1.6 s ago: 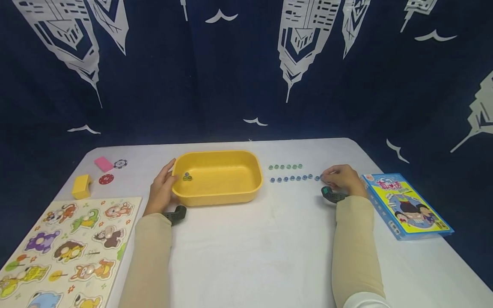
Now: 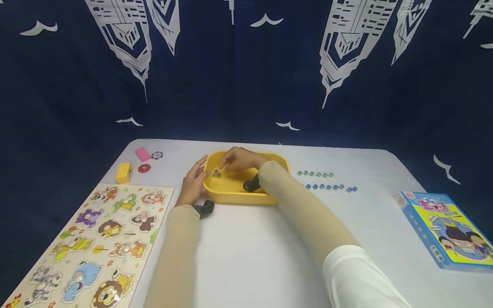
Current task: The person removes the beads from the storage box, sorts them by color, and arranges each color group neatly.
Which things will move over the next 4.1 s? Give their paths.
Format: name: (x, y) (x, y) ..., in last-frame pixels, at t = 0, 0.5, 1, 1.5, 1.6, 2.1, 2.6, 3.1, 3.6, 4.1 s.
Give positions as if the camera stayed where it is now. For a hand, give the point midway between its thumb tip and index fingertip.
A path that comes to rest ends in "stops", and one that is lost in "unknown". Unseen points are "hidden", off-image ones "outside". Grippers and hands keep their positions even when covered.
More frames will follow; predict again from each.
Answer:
blue glass bead: (216, 171) (218, 173) (239, 160) (305, 163) (317, 164) (358, 177) (363, 187) stops
right hand: (230, 169) (226, 175) (246, 161) (310, 165) (323, 166) (364, 179) (370, 188) (360, 162) (283, 167) (233, 192)

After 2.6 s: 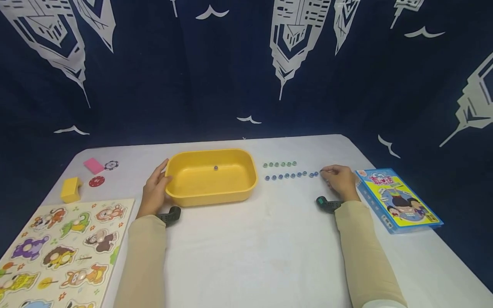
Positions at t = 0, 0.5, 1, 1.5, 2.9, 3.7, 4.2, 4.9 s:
green glass bead: hidden hidden hidden hidden (228, 163) (303, 153) (300, 163) (299, 163)
right hand: (328, 172) (317, 150) (245, 162) (196, 193) (235, 166) (308, 153) (305, 162) (277, 150)

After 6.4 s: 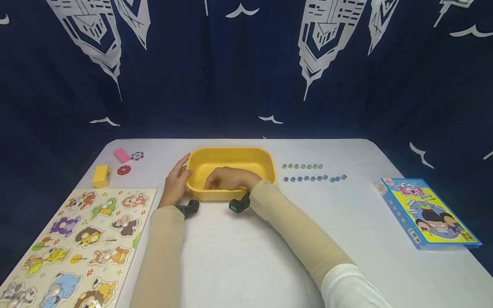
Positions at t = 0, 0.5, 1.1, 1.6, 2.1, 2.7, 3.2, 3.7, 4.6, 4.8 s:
green glass bead: hidden (232, 173) (306, 147) (334, 155) (327, 165) stops
right hand: (217, 193) (238, 174) (309, 148) (338, 155) (332, 165) (327, 149) (271, 166) (227, 188) (219, 190) (224, 183)

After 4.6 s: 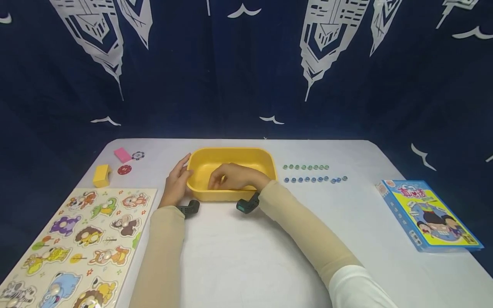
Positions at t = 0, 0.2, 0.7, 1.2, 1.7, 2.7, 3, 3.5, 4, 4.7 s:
blue glass bead: hidden (218, 182) (265, 159) (321, 148) (353, 166) (351, 178) stops
right hand: (219, 190) (225, 183) (269, 162) (326, 150) (357, 168) (344, 156) (306, 156) (238, 182) (210, 196) (233, 178)

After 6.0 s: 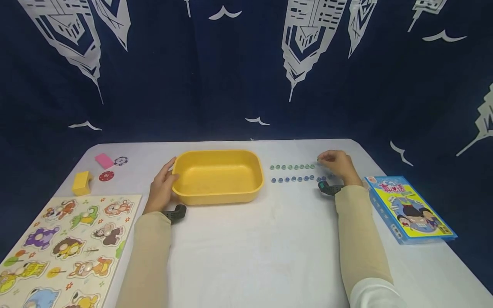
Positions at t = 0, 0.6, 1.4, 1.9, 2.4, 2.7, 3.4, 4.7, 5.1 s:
blue glass bead: hidden hidden hidden hidden hidden (238, 179) (323, 141) (340, 175) (340, 175)
right hand: (325, 160) (322, 154) (253, 172) (245, 192) (241, 192) (242, 178) (329, 137) (343, 162) (294, 156)

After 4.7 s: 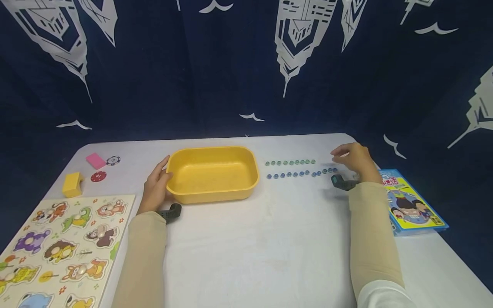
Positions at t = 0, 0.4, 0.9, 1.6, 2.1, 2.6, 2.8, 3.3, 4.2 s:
dark glass bead: hidden hidden hidden hidden hidden hidden hidden (224, 180) (314, 135)
right hand: (337, 157) (288, 152) (237, 178) (243, 187) (236, 178) (226, 191) (227, 190) (234, 179) (318, 136)

